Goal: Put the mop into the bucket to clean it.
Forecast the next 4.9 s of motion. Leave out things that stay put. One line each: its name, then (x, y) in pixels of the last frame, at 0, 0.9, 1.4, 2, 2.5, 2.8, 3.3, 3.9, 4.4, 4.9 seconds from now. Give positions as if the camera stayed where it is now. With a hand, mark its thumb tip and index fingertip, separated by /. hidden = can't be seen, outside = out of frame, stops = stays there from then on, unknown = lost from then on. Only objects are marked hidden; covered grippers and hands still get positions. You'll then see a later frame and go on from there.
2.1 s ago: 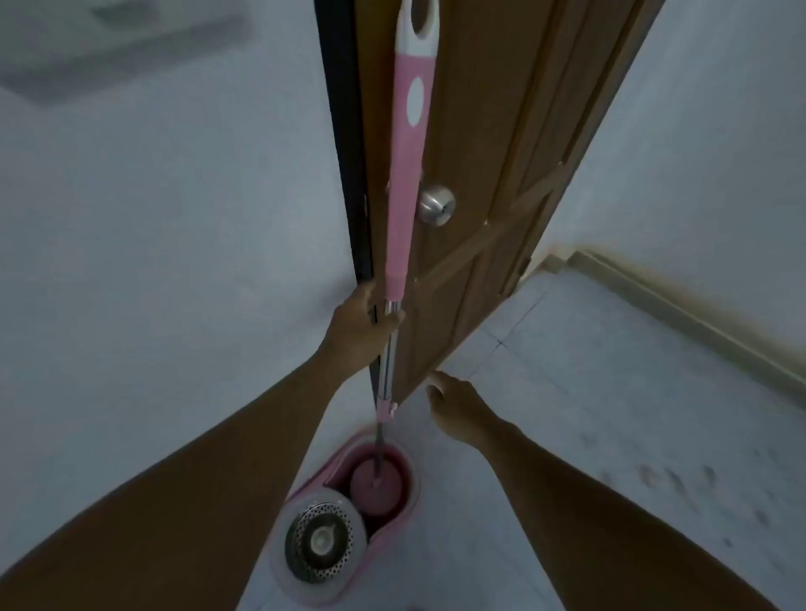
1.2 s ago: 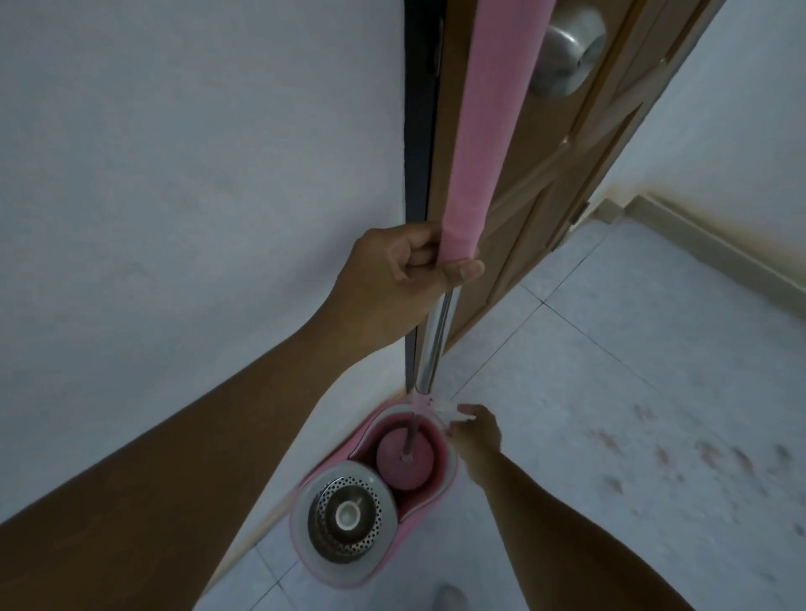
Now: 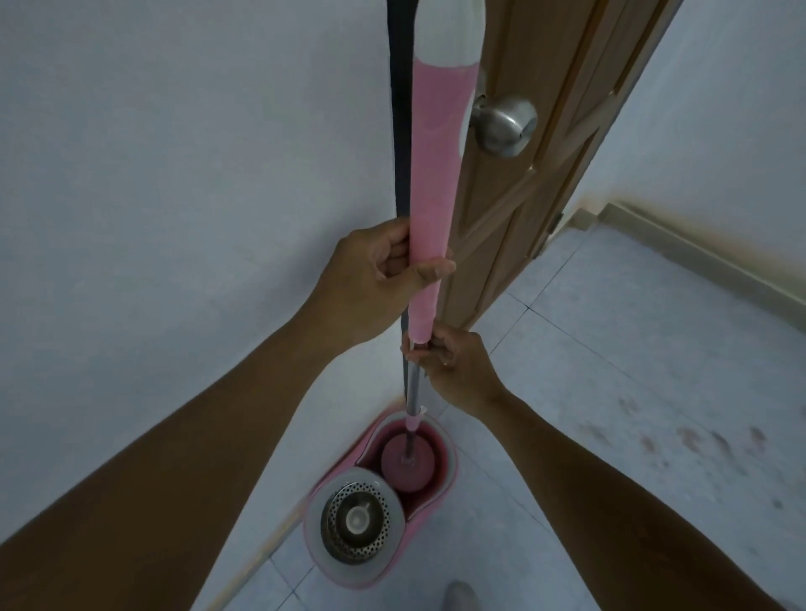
pink spin mop: (417, 357) (411, 403) (406, 403) (419, 400) (408, 420) (410, 411) (410, 400) (405, 419) (364, 450) (348, 470)
left hand: (447, 264)/(437, 233) (432, 338)/(439, 294) (446, 279)/(439, 230) (458, 324)/(442, 284) (434, 367)/(418, 329) (459, 316)/(428, 269) (433, 326)/(439, 272) (417, 340)/(422, 224) (299, 368)/(306, 190) unknown
right hand: (418, 351)/(413, 339) (411, 394)/(405, 372) (412, 372)/(404, 352) (424, 387)/(414, 374) (403, 424)/(402, 400) (399, 435)/(407, 408) (412, 416)/(402, 405) (416, 432)/(395, 411) (382, 456)/(380, 406) (364, 460)/(361, 411)

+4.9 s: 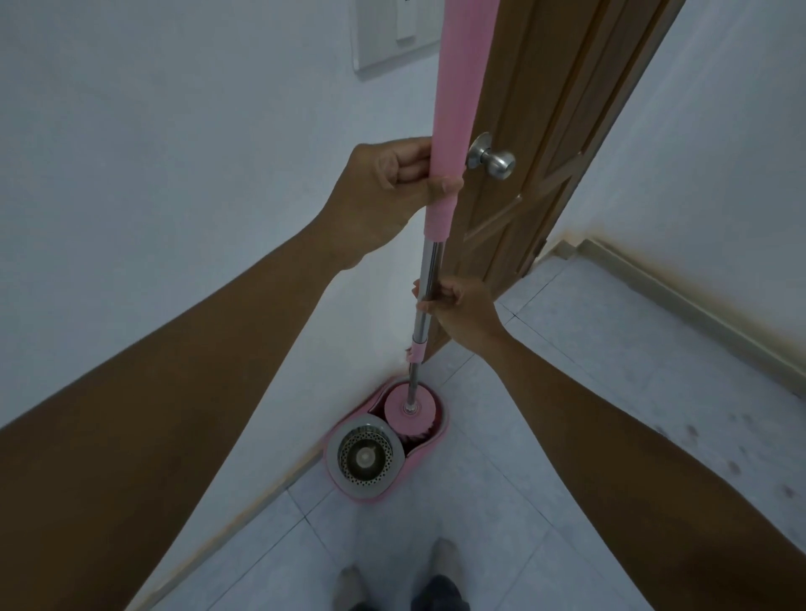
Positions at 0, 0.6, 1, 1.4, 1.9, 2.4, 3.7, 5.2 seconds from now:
pink spin mop: (429, 275) (371, 274) (337, 324) (333, 382) (338, 361) (350, 366) (346, 397) (343, 380)
left hand: (448, 187)/(443, 148) (370, 141)/(361, 91) (322, 234)/(318, 189) (331, 335)/(327, 299) (344, 278)/(352, 258) (361, 306)/(359, 288) (352, 364)/(359, 340) (355, 310)/(364, 291)
right hand: (420, 306)/(419, 286) (371, 303)/(370, 287) (345, 351)/(340, 336) (324, 396)/(334, 387) (344, 357)/(338, 344) (355, 367)/(352, 361) (358, 399)/(352, 395) (348, 370)/(345, 355)

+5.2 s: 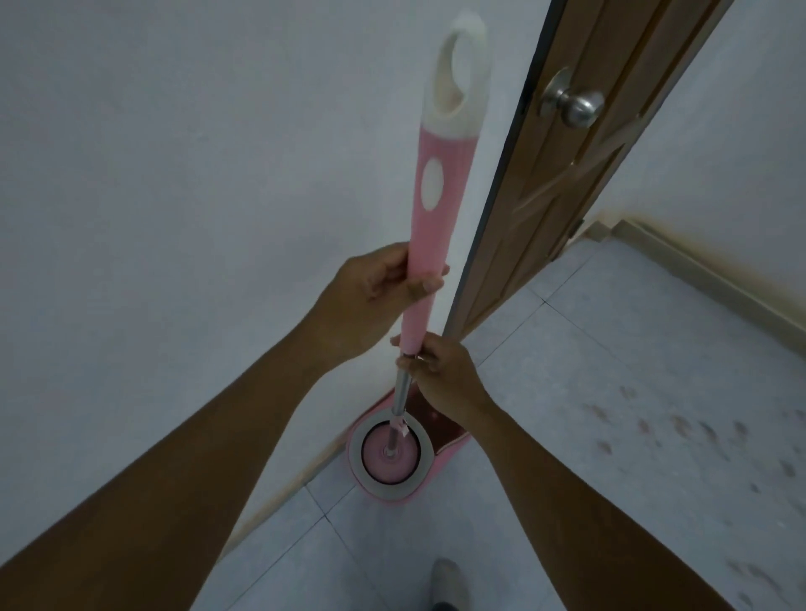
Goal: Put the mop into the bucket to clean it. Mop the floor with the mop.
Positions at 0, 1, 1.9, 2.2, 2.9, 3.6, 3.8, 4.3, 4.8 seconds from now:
pink spin mop: (405, 372) (401, 379) (408, 337) (392, 339) (398, 338) (430, 345) (530, 488) outside outside
left hand: (441, 279)/(445, 256) (420, 316)/(425, 289) (424, 285)/(427, 258) (403, 288)/(399, 260) (423, 282)/(411, 254) (378, 332)/(389, 269) (494, 591)/(484, 518) outside outside
right hand: (403, 358)/(397, 339) (396, 378)/(396, 363) (419, 430)/(416, 420) (415, 406)/(417, 398) (375, 411)/(393, 379) (466, 389)/(473, 380) (555, 476)/(556, 470) outside outside

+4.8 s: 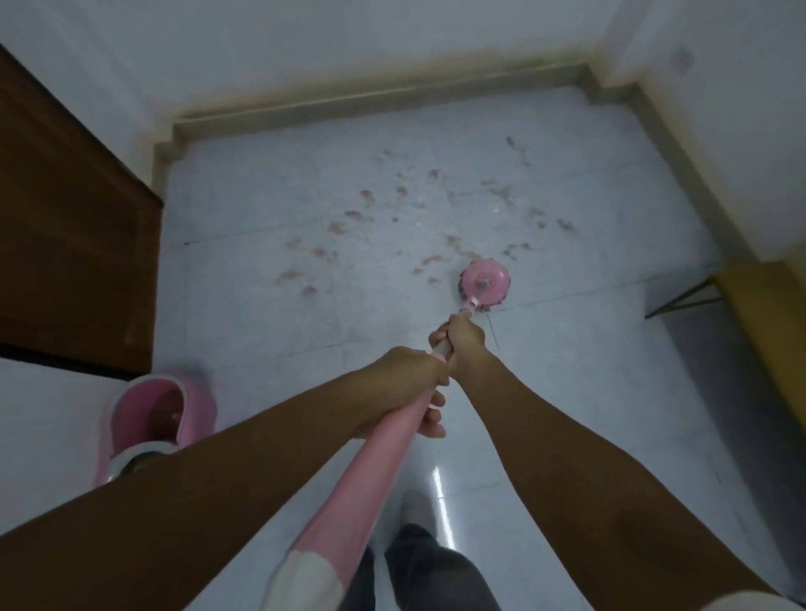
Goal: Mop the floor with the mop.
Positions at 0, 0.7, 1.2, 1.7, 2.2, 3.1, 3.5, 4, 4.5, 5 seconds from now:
pink spin mop: (441, 353) (549, 269) (604, 228) (659, 181) (649, 203) (632, 177) (642, 202) (645, 235) (667, 190) (651, 198)
left hand: (452, 375)/(448, 384) (572, 256)/(567, 273) (637, 196)/(631, 217) (689, 165)/(678, 182) (690, 175)/(691, 184) (658, 159)/(664, 156) (674, 177)/(682, 186) (685, 209)/(690, 220) (699, 172)/(680, 172) (686, 179)/(671, 182)
right hand: (448, 326)/(449, 322) (545, 271)/(540, 265) (591, 231)/(585, 229) (639, 190)/(635, 190) (625, 214)/(624, 209) (611, 188)/(607, 187) (616, 214)/(616, 211) (624, 240)/(615, 241) (644, 201)/(647, 196) (624, 213)/(630, 204)

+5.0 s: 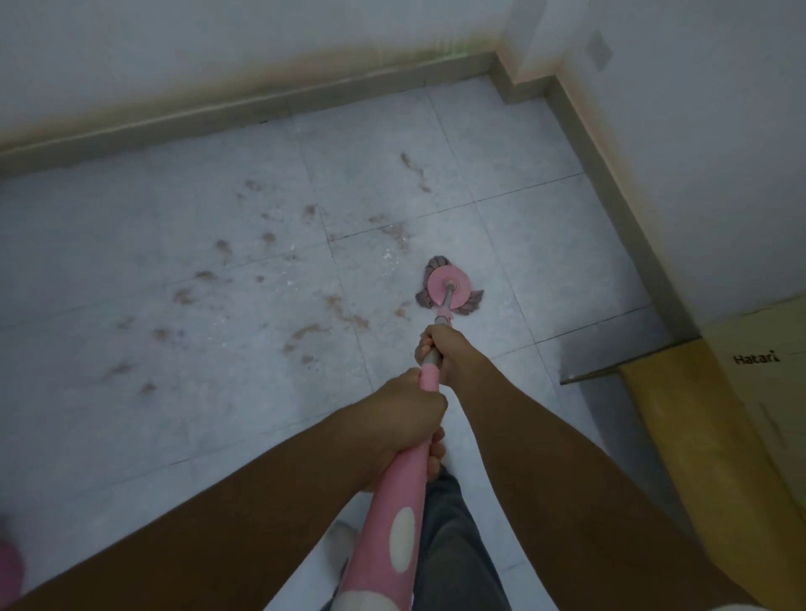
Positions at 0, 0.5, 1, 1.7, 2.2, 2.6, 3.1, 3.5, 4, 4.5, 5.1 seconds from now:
pink spin mop: (431, 362) (306, 483) (332, 335) (346, 278) (361, 386) (394, 273) (371, 158) (338, 204) (287, 374) (296, 272) (285, 278)
left hand: (438, 394)/(432, 373) (268, 547)/(287, 591) (310, 355)/(321, 366) (339, 266)/(351, 287) (344, 415)/(350, 450) (388, 270)/(395, 286) (369, 144)/(372, 147) (335, 184)/(344, 202) (246, 392)/(266, 437) (266, 271)/(264, 295) (253, 276)/(266, 312)
right hand: (424, 344)/(426, 337) (327, 404)/(318, 414) (343, 287)/(335, 305) (346, 250)/(339, 268) (373, 333)/(364, 347) (400, 244)/(393, 255) (374, 145)/(364, 154) (339, 190)/(331, 198) (308, 333)/(296, 340) (317, 247)/(311, 251) (302, 257)/(298, 264)

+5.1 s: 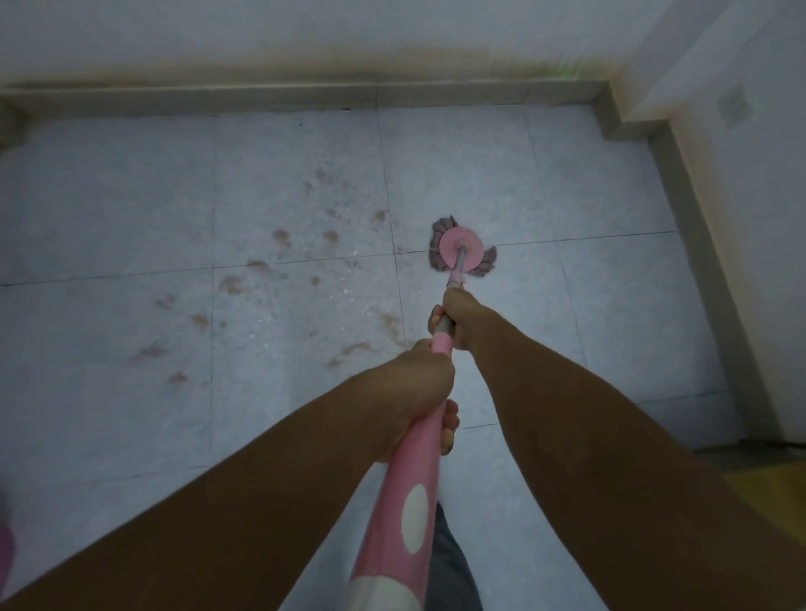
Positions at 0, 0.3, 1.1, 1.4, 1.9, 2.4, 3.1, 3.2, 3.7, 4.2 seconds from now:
pink spin mop: (445, 329) (345, 490) (334, 478) (375, 347) (313, 445) outside (212, 498) (243, 419) (289, 307) (143, 519)
left hand: (449, 344)/(455, 392) (319, 576)/outside (290, 584)/(309, 606) (364, 373)/(365, 408) (266, 497)/(279, 545) outside (113, 599)/outside (166, 480)/(190, 518) (248, 322)/(265, 354) outside
right hand: (445, 295)/(433, 298) (363, 413)/(352, 411) (358, 404)/(350, 399) (388, 299)/(379, 302) (338, 385)/(331, 384) outside (259, 414)/(259, 403) (280, 353)/(276, 349) (309, 274)/(304, 279) (209, 429)/(198, 436)

